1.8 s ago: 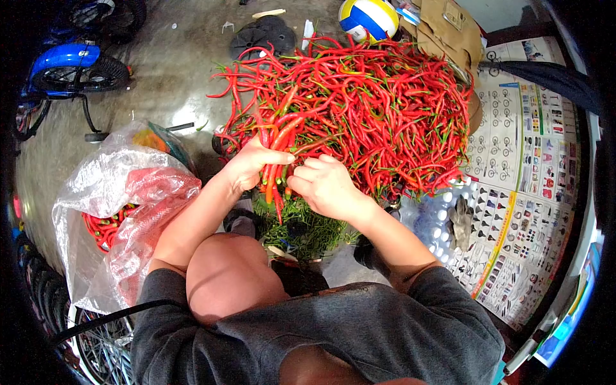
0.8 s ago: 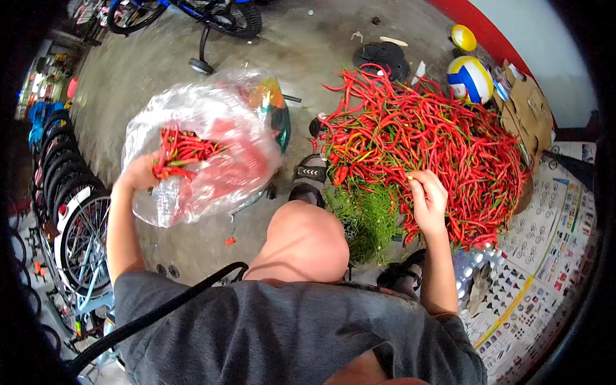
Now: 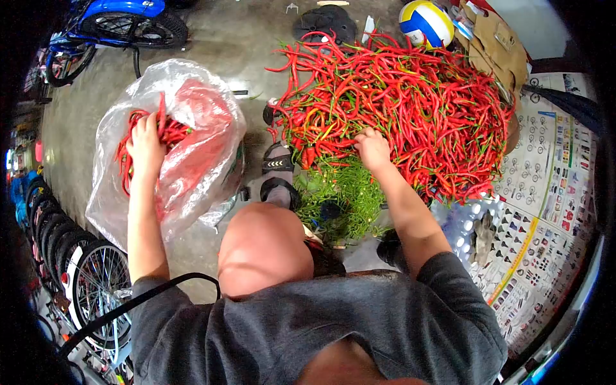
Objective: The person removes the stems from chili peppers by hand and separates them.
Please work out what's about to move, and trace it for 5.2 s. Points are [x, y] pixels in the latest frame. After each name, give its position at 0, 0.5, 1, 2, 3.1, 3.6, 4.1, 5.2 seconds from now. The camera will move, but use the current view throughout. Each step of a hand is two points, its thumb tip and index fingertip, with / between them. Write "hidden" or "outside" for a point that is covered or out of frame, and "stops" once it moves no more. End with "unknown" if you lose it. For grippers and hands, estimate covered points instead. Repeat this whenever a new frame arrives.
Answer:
bunch of red chili peppers: hidden hidden [350, 93] [336, 111] [333, 117] [336, 116] [306, 103] [327, 110]
left hand: [155, 141]/[153, 114] [364, 124]/[368, 101] [374, 111]/[375, 111] [344, 117]/[345, 120] [336, 111]/[340, 116] [346, 115]/[348, 117] [319, 98]/[320, 99] [343, 115]/[345, 115]
right hand: [361, 146]/[358, 138] [382, 109]/[378, 99] [375, 128]/[369, 128] [379, 108]/[383, 110] [384, 116]/[383, 117] [342, 156]/[342, 160] [340, 114]/[347, 107] [337, 139]/[342, 136]

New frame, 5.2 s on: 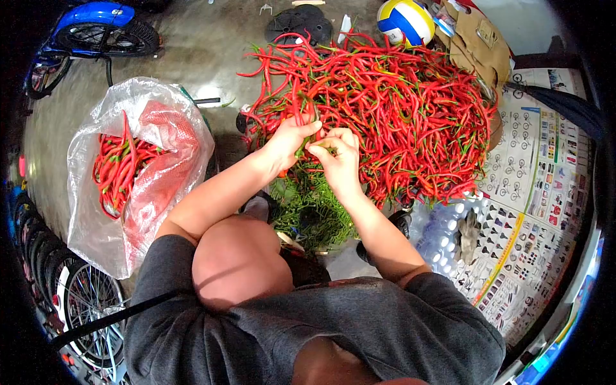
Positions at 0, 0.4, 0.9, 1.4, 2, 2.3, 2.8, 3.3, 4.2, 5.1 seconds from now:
bunch of red chili peppers: [301, 117] [316, 118] [303, 119] [287, 123] [299, 125] [294, 118] [304, 127] [305, 128] [311, 127] [309, 136]
left hand: [318, 123]/[320, 122] [329, 130]/[328, 119] [316, 115]/[317, 114] [304, 119]/[303, 123] [318, 127]/[317, 124] [314, 121]/[311, 113] [322, 131]/[322, 132] [322, 131]/[321, 131] [332, 135]/[328, 128] [326, 133]/[329, 137]
right hand: [312, 149]/[317, 146] [320, 148]/[319, 155] [322, 148]/[317, 154] [343, 128]/[345, 121] [318, 142]/[326, 140] [324, 159]/[326, 162] [318, 166]/[321, 164] [324, 174]/[323, 169] [330, 152]/[329, 160] [348, 144]/[351, 139]

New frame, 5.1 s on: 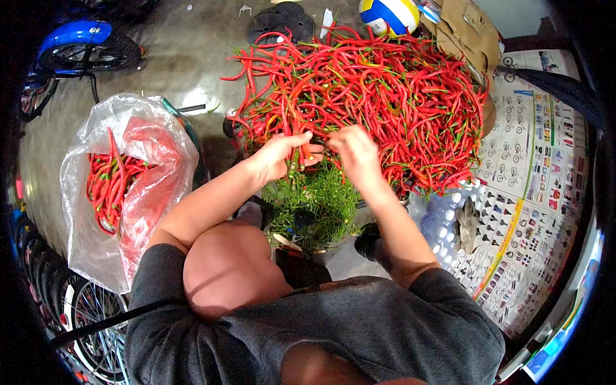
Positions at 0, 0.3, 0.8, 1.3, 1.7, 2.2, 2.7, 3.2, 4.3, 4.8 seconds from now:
bunch of red chili peppers: [295, 137] [298, 139] [289, 132] [285, 132] [296, 141] [290, 131] [290, 130] [288, 127] [299, 141] [283, 122]
left hand: [311, 133]/[315, 136] [314, 143]/[314, 138] [307, 133]/[305, 132] [304, 133]/[303, 132] [314, 143]/[315, 145] [310, 134]/[307, 130] [307, 131]/[305, 130] [307, 128]/[305, 125] [318, 147]/[319, 145] [296, 119]/[299, 119]
right hand: [334, 142]/[336, 137] [307, 170]/[309, 172] [361, 125]/[368, 121] [359, 135]/[369, 133] [326, 157]/[328, 153] [355, 112]/[354, 116] [355, 93]/[368, 93] [355, 84]/[355, 87] [317, 199]/[310, 192] [350, 98]/[357, 96]

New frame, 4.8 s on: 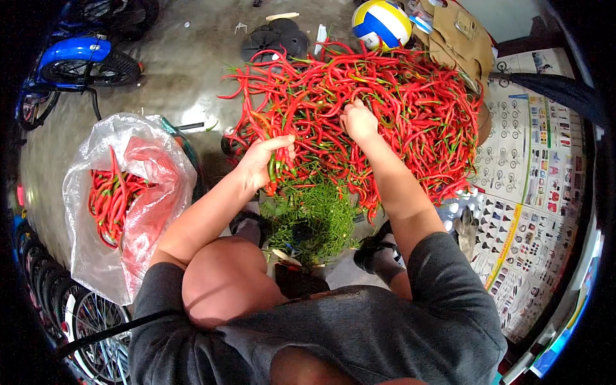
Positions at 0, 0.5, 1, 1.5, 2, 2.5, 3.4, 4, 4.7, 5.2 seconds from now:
bunch of red chili peppers: [277, 141] [284, 143] [280, 145] [282, 145] [278, 146] [282, 145] [297, 157] [281, 146] [289, 148] [288, 146]
left hand: [290, 138]/[293, 138] [294, 142]/[299, 142] [290, 142]/[294, 135] [290, 140]/[295, 142] [289, 144]/[292, 139] [296, 146]/[297, 140] [313, 181]/[312, 166] [297, 151]/[296, 148] [307, 153]/[309, 149] [307, 152]/[306, 143]
right hand: [344, 114]/[351, 112] [333, 128]/[339, 122] [298, 160]/[299, 162] [299, 172]/[305, 172] [345, 113]/[348, 102] [318, 148]/[320, 147] [332, 169]/[328, 175] [382, 122]/[387, 118] [397, 127]/[394, 127] [359, 149]/[365, 132]

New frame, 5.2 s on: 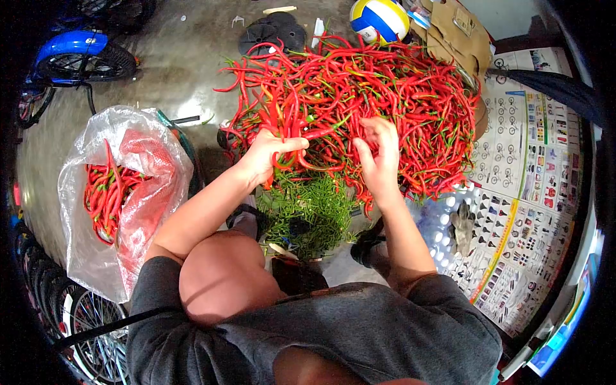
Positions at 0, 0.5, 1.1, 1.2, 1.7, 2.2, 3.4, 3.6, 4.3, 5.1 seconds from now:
bunch of red chili peppers: [286, 138] [301, 152] [283, 137] [283, 137] [296, 142] [292, 148] [286, 134] [286, 136] [272, 122] [286, 138]
left hand: [305, 144]/[304, 134] [304, 169]/[310, 156] [298, 146]/[300, 133] [298, 145]/[301, 130] [305, 142]/[316, 139] [301, 155]/[305, 152] [306, 143]/[306, 129] [303, 148]/[303, 133] [295, 134]/[296, 115] [304, 140]/[312, 128]
right hand: [358, 141]/[364, 124] [325, 189]/[327, 186] [378, 100]/[382, 96] [376, 108]/[378, 106] [324, 176]/[328, 168] [323, 196]/[319, 193] [331, 123]/[329, 117] [333, 133]/[329, 135] [356, 177]/[352, 181] [330, 152]/[334, 145]

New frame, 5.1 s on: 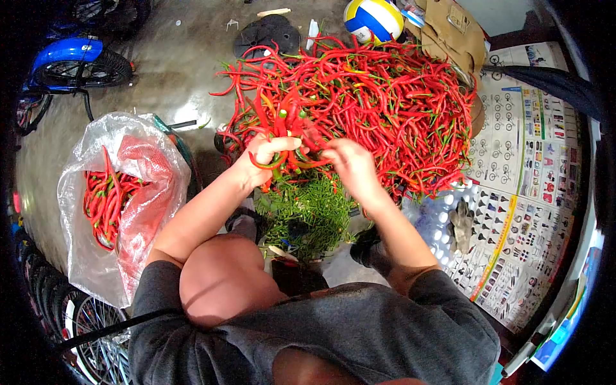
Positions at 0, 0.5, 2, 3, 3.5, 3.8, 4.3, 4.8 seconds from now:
bunch of red chili peppers: [282, 141] [283, 139] [107, 205] stops
orange chili pepper: hidden hidden hidden [292, 153] [305, 145] [313, 164] [331, 165] [408, 179]
left hand: [299, 142]/[308, 130] [292, 131]/[302, 130] [261, 176]/[263, 154] [296, 163]/[293, 165] [301, 151]/[301, 150] [309, 161]/[318, 157] [340, 157]/[345, 151] [417, 170]/[425, 161]
right hand: [326, 153]/[329, 146] [307, 174]/[305, 170] [322, 183]/[322, 177] [288, 174]/[293, 169] [304, 175]/[301, 178] [316, 185]/[316, 180] [344, 171]/[338, 179] [384, 191]/[381, 182]

